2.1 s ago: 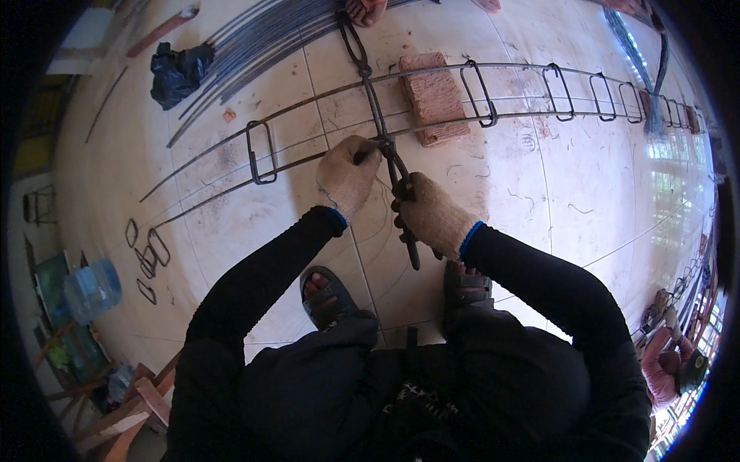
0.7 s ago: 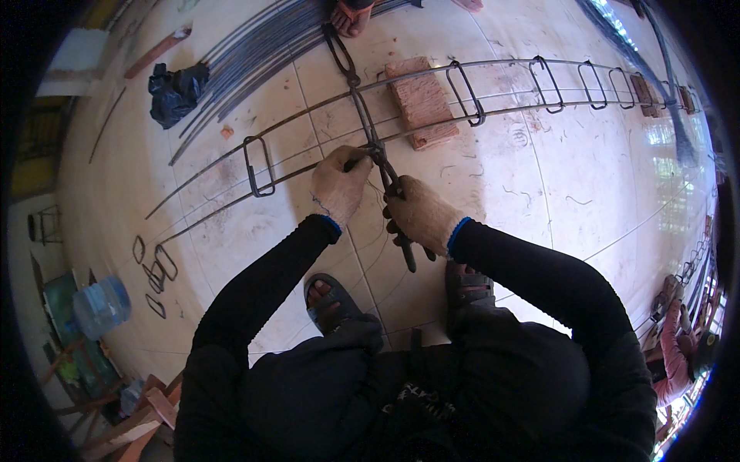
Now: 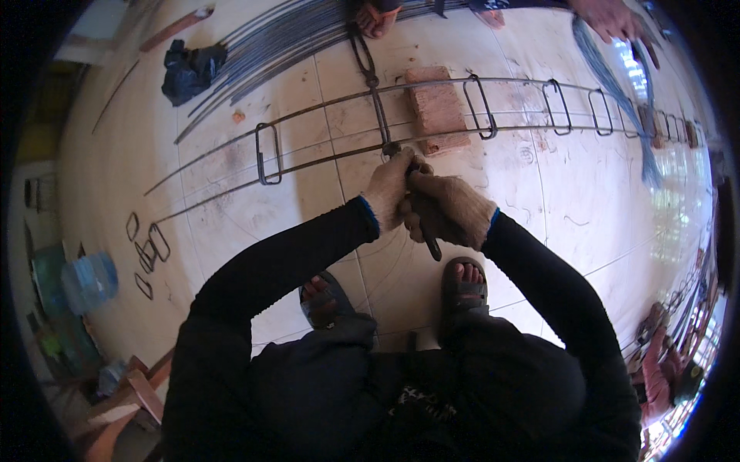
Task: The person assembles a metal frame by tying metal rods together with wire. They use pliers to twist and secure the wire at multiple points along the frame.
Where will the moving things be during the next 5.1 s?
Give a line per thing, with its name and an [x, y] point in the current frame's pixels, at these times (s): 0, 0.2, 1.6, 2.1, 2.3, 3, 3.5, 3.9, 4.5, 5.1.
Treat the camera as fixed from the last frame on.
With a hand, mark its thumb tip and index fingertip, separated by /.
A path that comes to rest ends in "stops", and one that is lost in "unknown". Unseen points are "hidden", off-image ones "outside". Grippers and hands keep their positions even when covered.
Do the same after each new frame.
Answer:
black steel pincer pliers: [414, 194] [420, 194] [422, 181] [429, 179] [433, 182] [423, 183] [431, 178] [431, 180] [429, 180] [428, 187]
thin tie wire: [396, 236] [400, 244] hidden [410, 277] [404, 278] [408, 263] [423, 246] hidden hidden hidden
left hand: [408, 146]/[425, 166] [414, 155]/[425, 169] [433, 253]/[439, 266] [445, 168]/[453, 182] [449, 172]/[454, 192] [448, 181]/[455, 200] [455, 174]/[444, 202] [446, 171]/[443, 197] [453, 170]/[460, 185] [446, 185]/[449, 203]
right hand: [411, 203]/[401, 200] [422, 226]/[429, 206] [433, 209]/[434, 221] [440, 231]/[440, 225] [447, 231]/[463, 202] [430, 253]/[444, 221] [454, 231]/[456, 217] [446, 219]/[448, 227] [449, 228]/[446, 220] [437, 238]/[442, 237]

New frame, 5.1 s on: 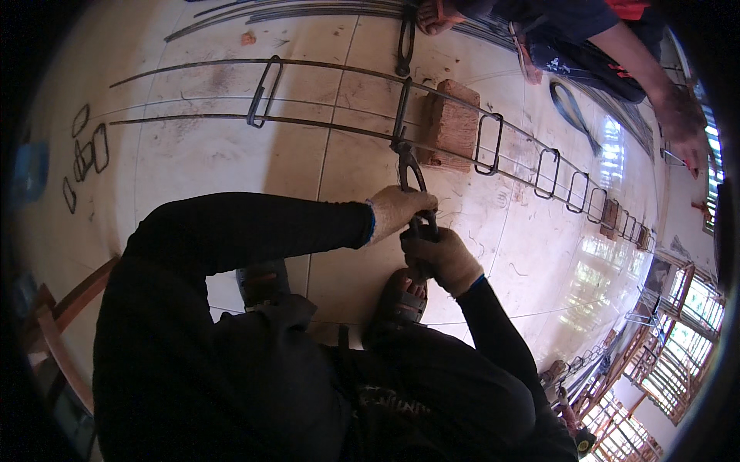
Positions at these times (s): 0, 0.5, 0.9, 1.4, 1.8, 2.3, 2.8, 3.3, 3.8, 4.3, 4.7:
black steel pincer pliers: [415, 195] [412, 194] [415, 194] [418, 193] [417, 190] [412, 191] [414, 194] [402, 216] [396, 219] [380, 186] [384, 179]
thin tie wire: hidden hidden hidden hidden hidden hidden hidden hidden hidden [392, 233] [417, 197]
left hand: [434, 201]/[426, 217] [438, 195]/[420, 209] [433, 181]/[435, 192] [432, 185]/[431, 201] [435, 188]/[426, 204] [438, 184]/[430, 201] [437, 186]/[423, 202] [419, 216]/[417, 231] [413, 180]/[418, 198] [394, 153]/[391, 178] [391, 145]/[393, 169]
right hand: [408, 247]/[409, 246] [412, 235]/[393, 238] [409, 237]/[409, 246] [423, 218]/[415, 235] [415, 239]/[420, 227] [402, 243]/[408, 241] [414, 226]/[406, 242] [404, 252]/[390, 258] [400, 250]/[386, 259] [401, 229]/[400, 216] [418, 239]/[386, 211]

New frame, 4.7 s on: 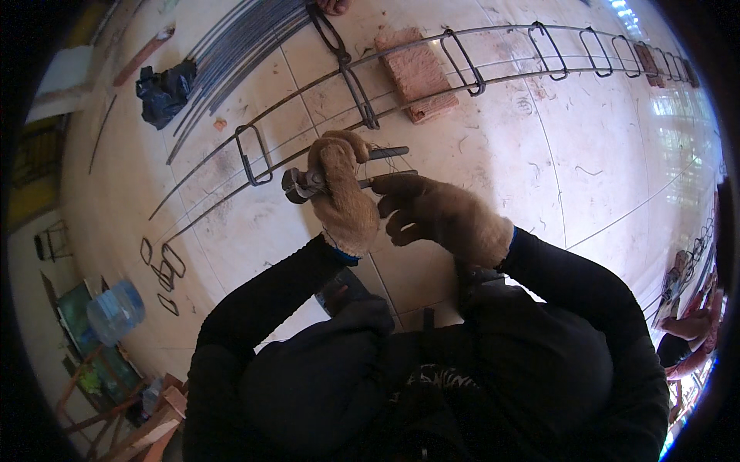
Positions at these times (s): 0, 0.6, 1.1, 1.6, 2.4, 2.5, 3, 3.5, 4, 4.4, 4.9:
black steel pincer pliers: [343, 173] [318, 171] [403, 192] [402, 212] [408, 158] [404, 182] [444, 191] [422, 187] [362, 192] [301, 307] [270, 320]
thin tie wire: [387, 167] [397, 172] [400, 178] [401, 181] [428, 215] [435, 214] [466, 211] [489, 209] [394, 188] [402, 195] [410, 205]
left hand: [323, 146]/[351, 158] [300, 135]/[324, 153] [343, 165]/[349, 178] [348, 168]/[351, 188] [327, 119]/[344, 134] [341, 134]/[354, 157] [332, 135]/[351, 161] [324, 135]/[351, 148] [342, 173]/[343, 176] [320, 295]/[314, 297] [324, 378]/[314, 381]
right hand: [406, 206]/[380, 193] [416, 210]/[413, 219] [398, 200]/[405, 201] [404, 206]/[399, 193] [449, 212]/[444, 180] [459, 158]/[449, 113] [391, 242]/[394, 182] [389, 233]/[393, 191] [417, 212]/[408, 205] [480, 214]/[476, 213] [469, 197]/[467, 197]

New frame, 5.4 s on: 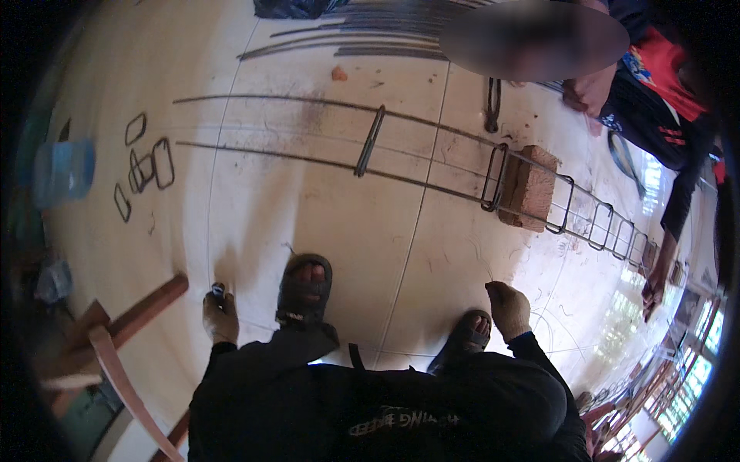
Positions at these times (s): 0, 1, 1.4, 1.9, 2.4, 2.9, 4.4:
black steel pincer pliers: [217, 297] [226, 274] [231, 261] stops
thin tie wire: [488, 275] [478, 329] [382, 275] [382, 275] [382, 275] [382, 275] [369, 281]
rectangular steel stirrup: [370, 141] [366, 146] [384, 145] [375, 143] [377, 144] [384, 144] [382, 149]
left hand: [227, 297]/[217, 296] [357, 150]/[353, 157] [379, 147]/[368, 154] [373, 147]/[367, 154] [380, 152]/[374, 158] [389, 151]/[379, 159] [347, 290]/[354, 266]
right hand: [488, 290]/[489, 288] [459, 351]/[459, 348] [398, 294]/[434, 281] [391, 187]/[466, 157] [388, 189]/[461, 153] [391, 190]/[460, 154] [374, 294]/[374, 284]

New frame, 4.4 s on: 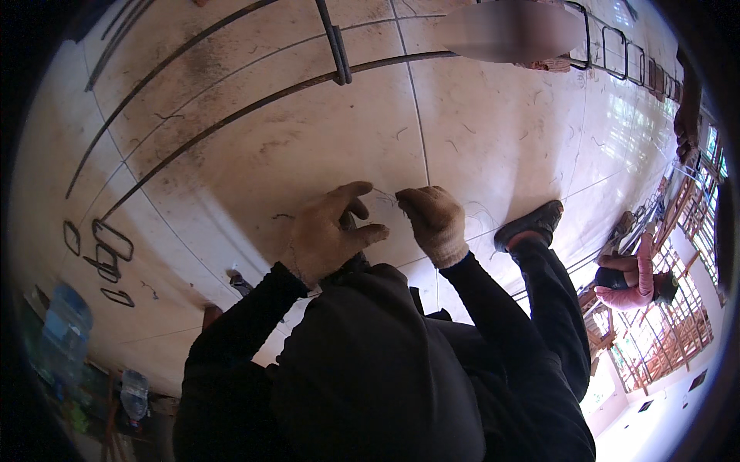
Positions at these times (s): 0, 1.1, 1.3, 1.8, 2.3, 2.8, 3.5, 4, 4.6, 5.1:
thin tie wire: [397, 202] [397, 203] [416, 173] [390, 188] [387, 176] [384, 111] [356, 77] [358, 82] [354, 85] [349, 92]
rectangular steel stirrup: [334, 37] [334, 37] [334, 37] [334, 37] [334, 37] [334, 37] [320, 20] [326, 22] [326, 23] [335, 25]
left hand: [377, 226]/[369, 192] [386, 178]/[395, 183] [397, 173]/[403, 170] [388, 170]/[388, 172] [371, 142]/[381, 151] [347, 110]/[322, 88] [356, 51]/[344, 30] [344, 59]/[342, 52] [345, 75]/[342, 60] [346, 78]/[347, 62]
right hand: [405, 206]/[400, 197] [409, 222]/[403, 207] [422, 196]/[414, 197] [397, 206]/[394, 204] [406, 202]/[392, 193] [387, 114]/[377, 126] [355, 83]/[343, 87] [371, 98]/[360, 85] [367, 101]/[351, 87] [355, 114]/[347, 104]

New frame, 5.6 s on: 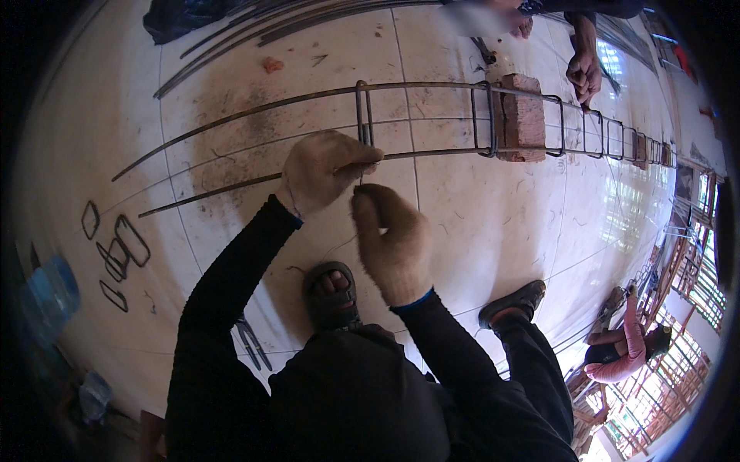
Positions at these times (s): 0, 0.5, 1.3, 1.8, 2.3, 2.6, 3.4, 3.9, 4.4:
thin tie wire: [360, 185] [346, 195] [345, 192] [346, 187] [355, 162] [353, 165] [351, 163] [350, 161] [362, 162]
left hand: [367, 164]/[376, 153] [359, 157]/[363, 150] [356, 151]/[357, 143] [348, 142]/[342, 136] [352, 146]/[351, 153] [352, 154]/[349, 162] [343, 153]/[342, 160] [338, 152]/[338, 155] [361, 154]/[352, 161]
right hand: [370, 199]/[366, 187] [374, 165]/[376, 156] [363, 166]/[369, 156] [365, 168]/[362, 164] [365, 168]/[369, 161] [363, 177]/[391, 160] [366, 163]/[371, 153] [366, 167]/[363, 161] [370, 172]/[380, 170]

